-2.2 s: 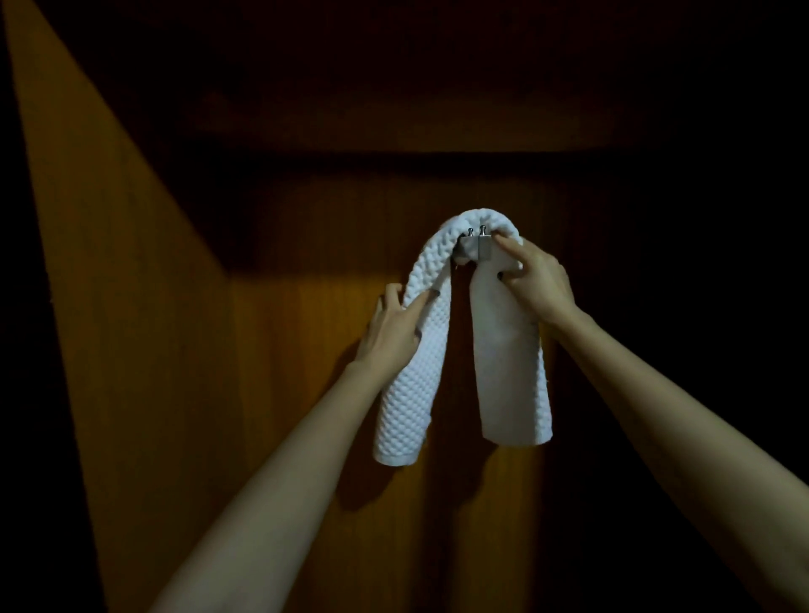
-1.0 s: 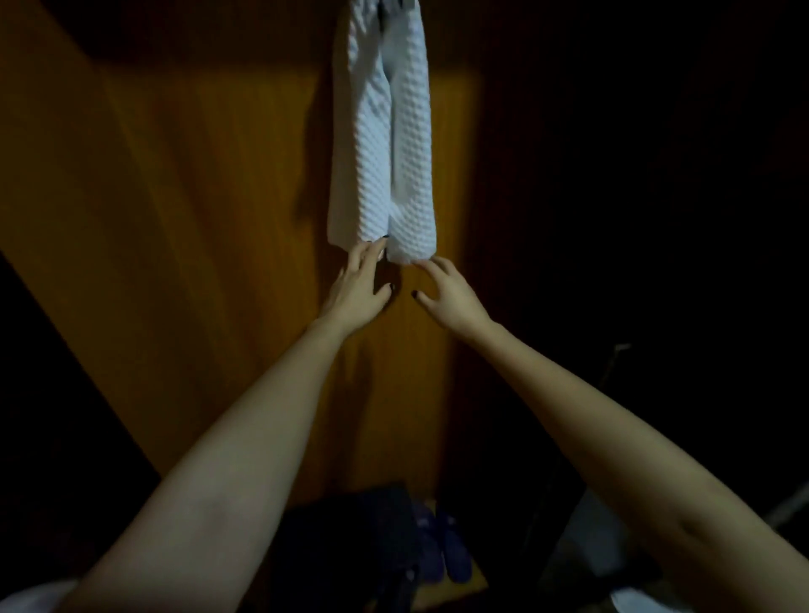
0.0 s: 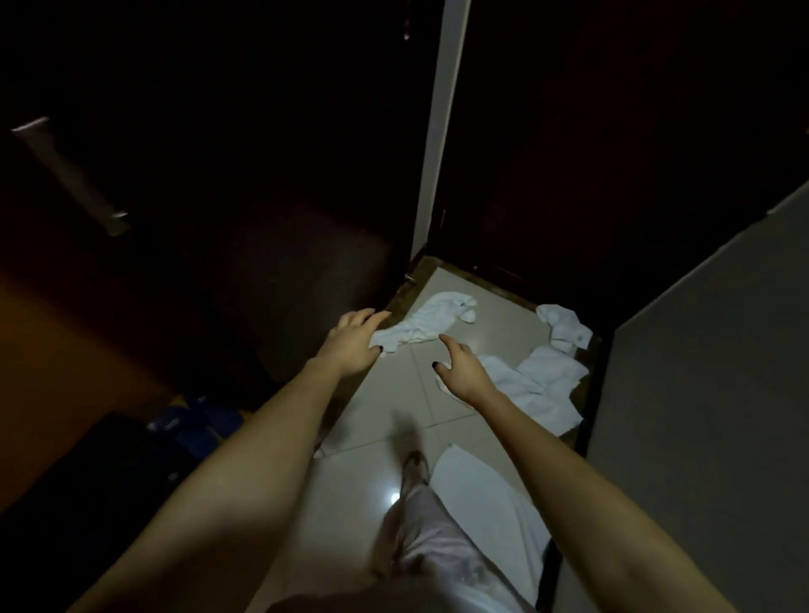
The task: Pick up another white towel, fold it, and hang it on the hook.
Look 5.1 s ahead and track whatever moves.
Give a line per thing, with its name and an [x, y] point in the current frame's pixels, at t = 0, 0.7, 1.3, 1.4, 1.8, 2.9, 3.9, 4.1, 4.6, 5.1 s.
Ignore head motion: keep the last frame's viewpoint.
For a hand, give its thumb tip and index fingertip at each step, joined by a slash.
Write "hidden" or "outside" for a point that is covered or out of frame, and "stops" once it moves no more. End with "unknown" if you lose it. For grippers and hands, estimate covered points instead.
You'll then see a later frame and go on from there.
smooth white towel: [427, 320] [427, 320] [424, 321] [423, 321] [420, 309] [398, 214] [72, 477] outside outside outside
left hand: [380, 345]/[386, 308] [382, 336]/[382, 321] [374, 346]/[372, 341] [375, 346]/[375, 345] [390, 314]/[392, 307] [375, 105]/[377, 96] outside outside unknown
right hand: [436, 365]/[442, 336] [410, 332]/[408, 323] [391, 350]/[389, 346] [390, 345]/[390, 346] [411, 312]/[407, 310] [417, 76]/[417, 90] outside outside outside unknown

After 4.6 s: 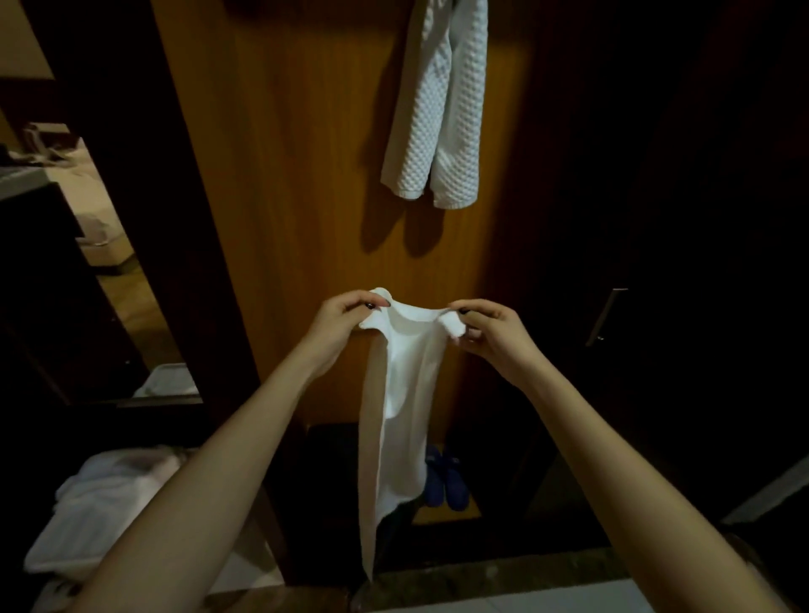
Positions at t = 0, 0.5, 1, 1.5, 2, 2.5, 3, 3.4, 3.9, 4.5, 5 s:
smooth white towel: [399, 411] [395, 407] [428, 427] [401, 427] [421, 433] [449, 421] [423, 396] [430, 389] [428, 406] [440, 403] [436, 389]
left hand: [371, 309]/[387, 301] [411, 316]/[416, 292] [424, 310]/[427, 297] [436, 298]/[434, 292] [452, 291]/[437, 295] [456, 283]/[441, 287] [399, 312]/[379, 312] [406, 306]/[403, 299] [414, 318]/[419, 301] [408, 328]/[396, 329] [380, 306]/[379, 302]
right hand: [461, 319]/[448, 313] [434, 309]/[428, 285] [441, 300]/[438, 281] [448, 301]/[440, 274] [458, 296]/[456, 268] [465, 288]/[463, 277] [495, 260]/[492, 257] [494, 261]/[479, 257] [496, 270]/[481, 265] [491, 283]/[479, 283] [490, 276]/[482, 276]

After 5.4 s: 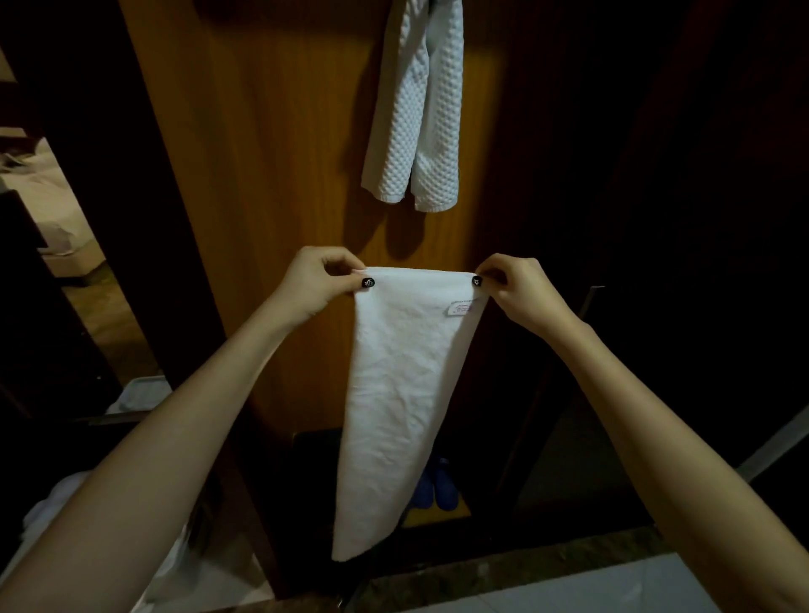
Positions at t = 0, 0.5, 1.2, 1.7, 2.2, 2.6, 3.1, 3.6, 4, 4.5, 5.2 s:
smooth white towel: [398, 398] [410, 416] [404, 406] [385, 427] [408, 420] [416, 402] [394, 397] [406, 405] [413, 384] [419, 356] [422, 370]
left hand: [367, 280]/[368, 270] [377, 293]/[373, 294] [381, 281]/[383, 281] [395, 276]/[392, 277] [399, 270]/[404, 265] [399, 283]/[403, 260] [388, 270]/[384, 246] [389, 270]/[394, 249] [391, 238]/[407, 238] [431, 216]/[437, 189] [401, 235]/[401, 230]
right hand: [486, 279]/[479, 275] [462, 301]/[444, 281] [453, 305]/[449, 306] [407, 294]/[416, 292] [404, 272]/[417, 269] [410, 271]/[438, 279] [434, 297]/[442, 281] [433, 274]/[458, 280] [441, 230]/[458, 181] [471, 192]/[477, 141] [448, 239]/[446, 201]

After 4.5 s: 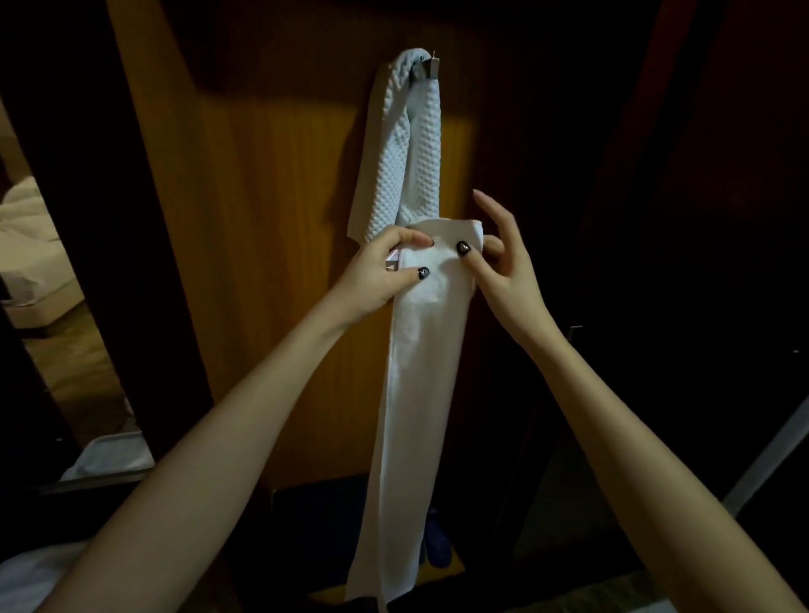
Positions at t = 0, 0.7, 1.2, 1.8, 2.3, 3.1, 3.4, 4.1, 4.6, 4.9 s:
smooth white towel: [417, 404] [419, 419] [434, 387] [465, 381] [471, 353] [491, 333] [523, 349] [521, 338] [504, 344] [495, 337]
left hand: [423, 268]/[428, 244] [393, 286]/[394, 280] [415, 364]/[415, 379] [449, 347]/[445, 343] [452, 372]/[440, 373] [467, 396]/[450, 404] [508, 404]/[491, 388] [463, 432]/[423, 426] [419, 425]/[402, 431] [403, 414]/[386, 419]
right hand: [461, 247]/[464, 202] [439, 289]/[436, 253] [461, 269]/[457, 236] [496, 239]/[492, 210] [508, 229]/[502, 198] [538, 204]/[538, 169] [544, 205]/[543, 171] [609, 213]/[619, 194] [625, 237]/[631, 218] [619, 237]/[624, 218]

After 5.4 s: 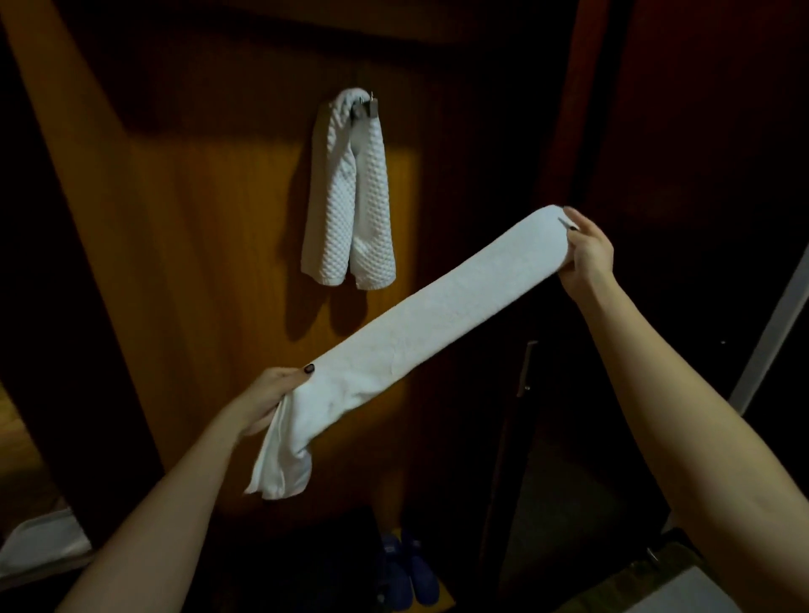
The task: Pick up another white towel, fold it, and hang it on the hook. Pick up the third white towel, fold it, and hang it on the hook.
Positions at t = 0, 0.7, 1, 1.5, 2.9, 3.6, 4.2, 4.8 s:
smooth white towel: [423, 322] [339, 114] [325, 83] [316, 127] [356, 192] stops
left hand: [313, 372]/[323, 383] [199, 120]/[197, 121] [199, 64]/[201, 66] [234, 143]/[241, 156] [316, 263]/[332, 269] [314, 281]/[333, 284] [336, 315]/[327, 299] [537, 512]/[527, 472]
right hand: [563, 242]/[562, 218] [498, 78]/[512, 52] [475, 58]/[488, 43] [439, 154]/[442, 148] [413, 239]/[406, 243] [381, 291]/[386, 294] [378, 330]/[386, 310] [581, 528]/[593, 507]

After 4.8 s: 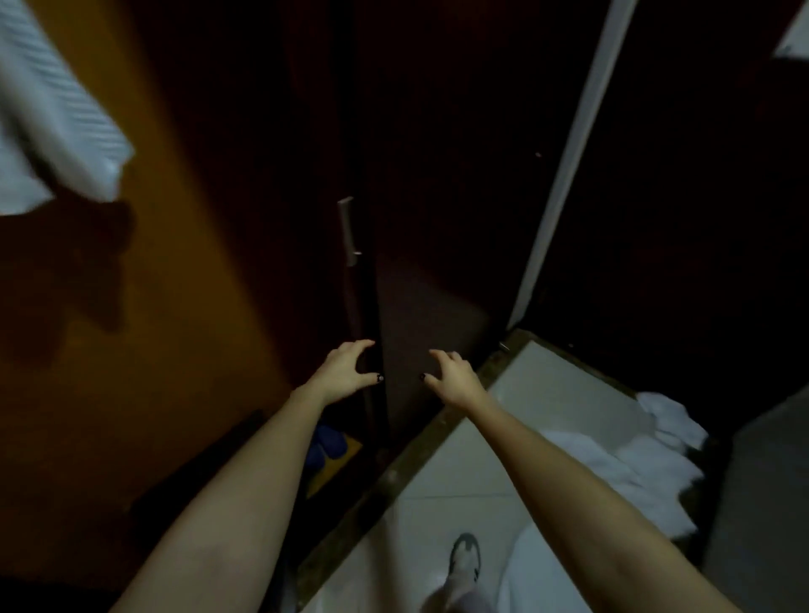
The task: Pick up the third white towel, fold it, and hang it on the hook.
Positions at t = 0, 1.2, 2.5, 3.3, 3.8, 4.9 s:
white textured towel with logo: [619, 480] [619, 480] [605, 357] [530, 316] [378, 391] [255, 406]
left hand: [381, 376]/[370, 341] [548, 430]/[550, 417] [624, 287]/[623, 288] [533, 204]/[532, 205] [331, 369]/[327, 369] [203, 290]/[202, 277]
right hand: [423, 374]/[433, 349] [570, 448]/[572, 441] [675, 311]/[672, 320] [540, 198]/[533, 197] [412, 254]/[413, 261] [240, 266]/[237, 262]

